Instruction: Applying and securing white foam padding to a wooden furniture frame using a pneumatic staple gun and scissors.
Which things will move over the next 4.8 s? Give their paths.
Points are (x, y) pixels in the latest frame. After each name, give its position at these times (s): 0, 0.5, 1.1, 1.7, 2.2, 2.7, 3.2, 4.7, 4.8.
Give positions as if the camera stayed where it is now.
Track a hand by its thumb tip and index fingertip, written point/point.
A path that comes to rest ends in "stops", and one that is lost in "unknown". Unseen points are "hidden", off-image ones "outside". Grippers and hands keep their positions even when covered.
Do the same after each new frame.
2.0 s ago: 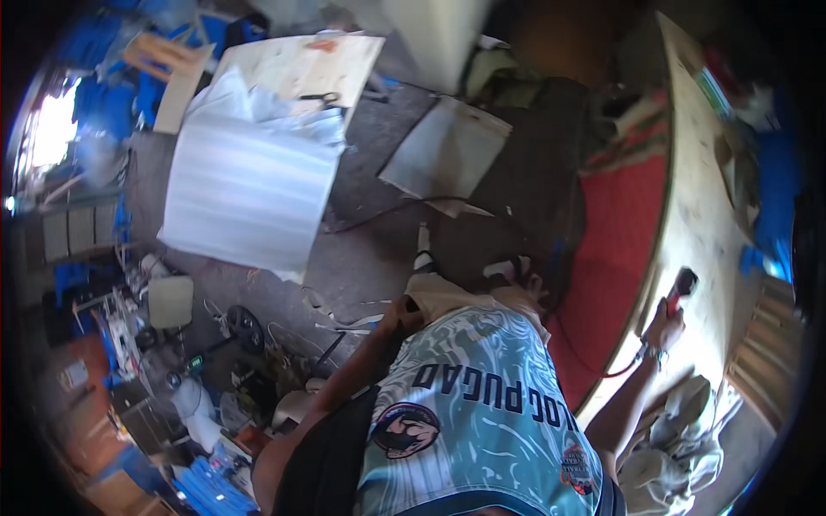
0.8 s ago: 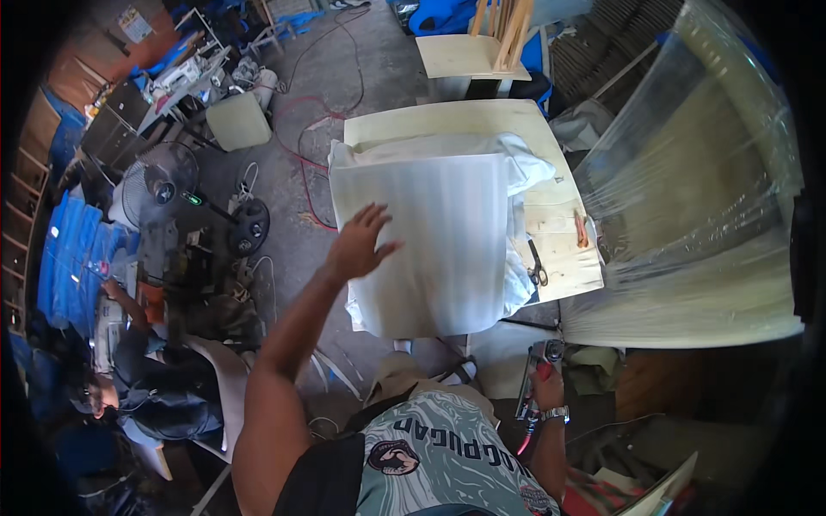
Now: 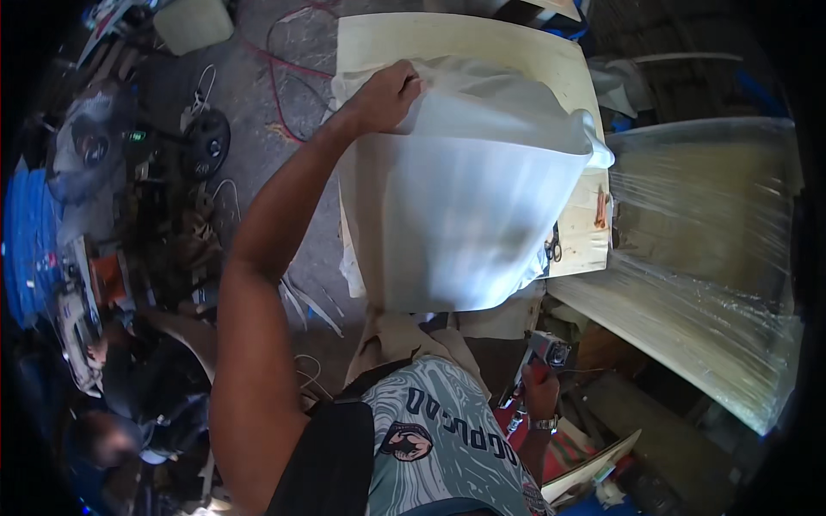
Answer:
red and grey pneumatic staple gun: (542, 361) (514, 361) (461, 385) (472, 328) (432, 159) (416, 113) (379, 95) hidden hidden
left hand: (426, 87)/(414, 86) (435, 92)/(418, 89) (457, 113)/(437, 97) (447, 118)/(433, 113) (449, 121)/(444, 119) (451, 114)/(452, 121) (451, 116)/(453, 119) (470, 86)/(462, 84) (496, 91)/(479, 85)
right hand: (524, 368)/(529, 372) (503, 367)/(507, 363) (445, 384)/(452, 391) (444, 334)/(457, 328) (400, 152)/(429, 205) (398, 99)/(423, 155) (359, 91)/(381, 146) (421, 429)/(429, 432) (444, 425)/(451, 429)

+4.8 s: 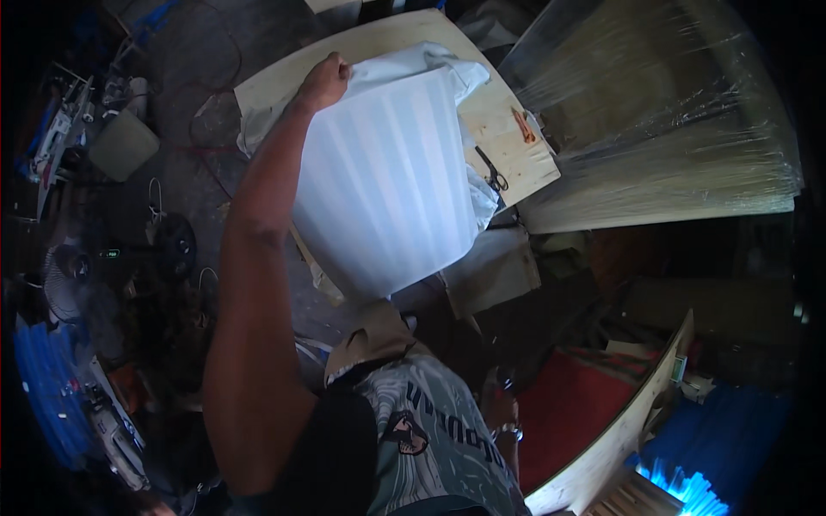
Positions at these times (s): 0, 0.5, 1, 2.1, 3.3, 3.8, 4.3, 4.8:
red and grey pneumatic staple gun: hidden (536, 276) (437, 81) (347, 54) (282, 67) (536, 132) (512, 59) (447, 34)
left hand: (353, 68)/(342, 72) (379, 74)/(369, 77) (385, 78)/(377, 82) (370, 82)/(375, 80) (378, 67)/(382, 74) (398, 61)/(384, 73) (424, 65)/(414, 68) (427, 69)/(418, 72)
right hand: (483, 392)/(494, 395) (514, 298)/(535, 311) (441, 102)/(466, 123) (345, 49)/(382, 76) (290, 80)/(323, 99) (534, 142)/(548, 167) (511, 71)/(527, 103) (442, 32)/(467, 63)

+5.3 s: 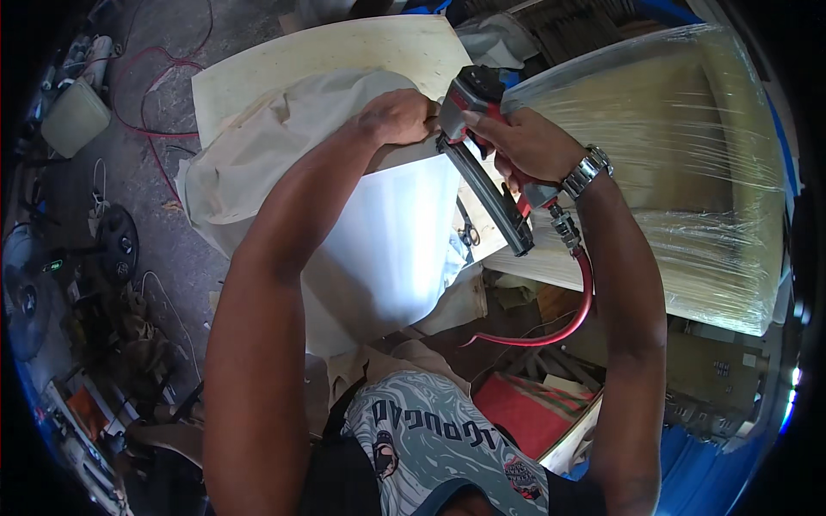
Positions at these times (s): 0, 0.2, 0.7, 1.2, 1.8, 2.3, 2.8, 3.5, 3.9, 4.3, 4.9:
red and grey pneumatic staple gun: (480, 129) (460, 131) (534, 191) (501, 264) (501, 219) (508, 223) stops
black scissors: (466, 226) (466, 226) (466, 226) (466, 226) (466, 226) (462, 222) (476, 241) (461, 386) (444, 343) (366, 423) hidden
left hand: (435, 126)/(429, 122) (428, 130)/(431, 118) (443, 123)/(431, 120) (393, 106)/(382, 95) (396, 188)/(375, 150) (389, 190)/(371, 155) (397, 194)/(388, 157) (275, 414)/(272, 415) (256, 385)/(254, 381) (194, 298)/(200, 305) (203, 196)/(219, 194)
right hand: (467, 117)/(495, 159) (446, 120)/(476, 161) (529, 188)/(529, 218) (500, 280)/(502, 267) (487, 240)/(491, 221) (459, 250)/(457, 239) (468, 249)/(468, 253) (456, 370)/(456, 386) (443, 325)/(442, 336) (385, 405)/(376, 421) (317, 402)/(312, 416)

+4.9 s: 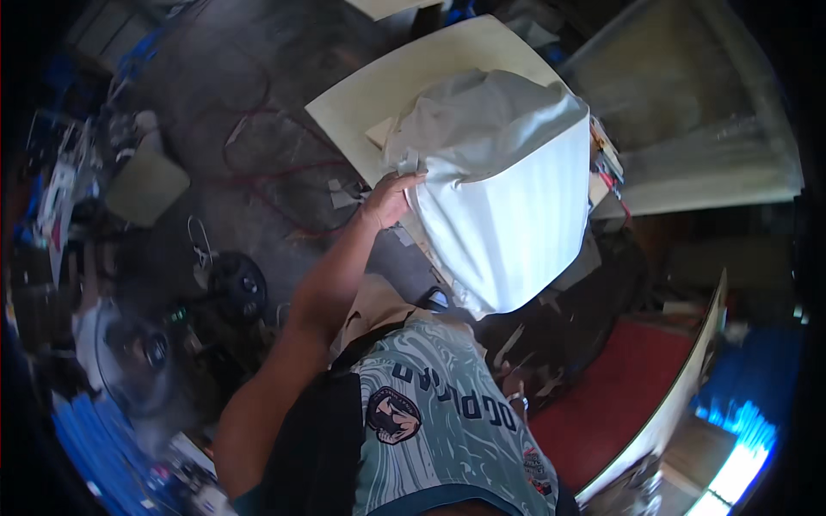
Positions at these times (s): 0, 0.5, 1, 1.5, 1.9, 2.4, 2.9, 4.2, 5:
black scissors: hidden hidden (409, 361) (381, 301) (350, 186) (374, 174) (410, 178) (479, 178) (580, 127)
left hand: (423, 175)/(433, 174) (505, 145)/(502, 152) (383, 144)/(380, 149) (428, 151)/(424, 157) (404, 138)/(405, 137) (397, 138)/(399, 137) (393, 139)/(396, 140) (371, 113)/(380, 113) (335, 125)/(349, 119)
right hand: (506, 359)/(504, 374) (427, 376)/(419, 389) (398, 356)/(385, 367) (351, 291)/(352, 302) (321, 187)/(323, 203) (348, 165)/(338, 178) (387, 168)/(371, 181) (461, 201)/(435, 224) (578, 138)/(557, 164)

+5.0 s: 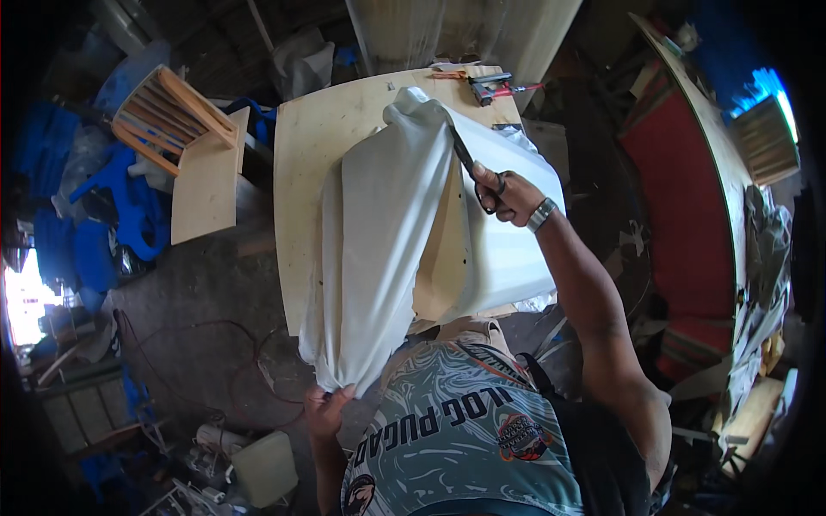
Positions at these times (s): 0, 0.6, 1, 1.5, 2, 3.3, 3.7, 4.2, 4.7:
black scissors: (474, 169) (456, 130) (437, 123) (366, 137) (316, 192) (496, 420) (583, 416) (638, 383) (673, 334)
strip of white covering fabric: (374, 252) (387, 253) (365, 255) (354, 289) (353, 315) (324, 254) (344, 319) (551, 297) (559, 242)
left hand: (350, 391)/(348, 373) (367, 398)/(367, 384) (328, 406)/(325, 392) (324, 432)/(329, 432) (391, 458)/(390, 459) (347, 318)/(345, 314) (413, 372)/(407, 365) (594, 345)/(591, 337) (591, 225)/(585, 215)
right hand: (477, 165)/(488, 198) (448, 129)/(482, 149) (430, 133)/(472, 137) (362, 159)/(390, 152) (326, 218)/(355, 200) (467, 435)/(481, 447) (564, 431)/(569, 439) (622, 396)/(624, 397) (666, 333)/(661, 347)

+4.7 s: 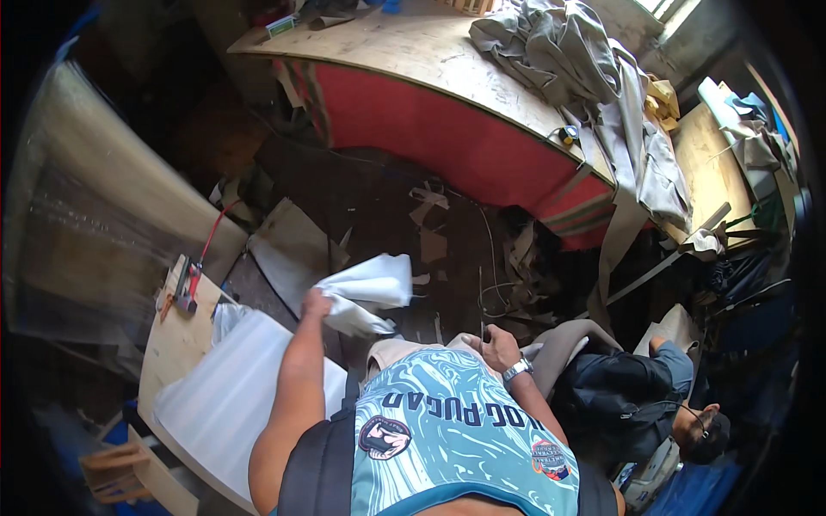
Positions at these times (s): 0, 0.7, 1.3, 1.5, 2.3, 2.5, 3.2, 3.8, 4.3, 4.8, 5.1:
black scissors: (483, 320) (488, 96) (480, 85) (479, 83) hidden hidden hidden hidden hidden hidden hidden
wooden furniture frame covered in white padding: (239, 393) (239, 393) (239, 393) (239, 393) (239, 393) (265, 413) (288, 413) (231, 442) (264, 414) (268, 407) (257, 412)
strip of white covering fabric: (364, 290) (253, 264) stops
left hand: (332, 299)/(323, 294) (406, 370)/(406, 376) (397, 313)/(396, 320) (388, 325)/(381, 330) (201, 429)/(191, 449) (190, 428)/(182, 447) (168, 442)/(183, 458) outside (338, 469)/(334, 463) outside outside
right hand: (466, 339)/(484, 341) (472, 103)/(477, 107) (471, 92)/(478, 96) (470, 98)/(476, 95) (281, 286)/(286, 281) (270, 303)/(279, 299) (245, 312)/(262, 318) (116, 354)/(124, 345) (140, 309)/(143, 312) (144, 306)/(150, 303) (134, 322)/(139, 314)

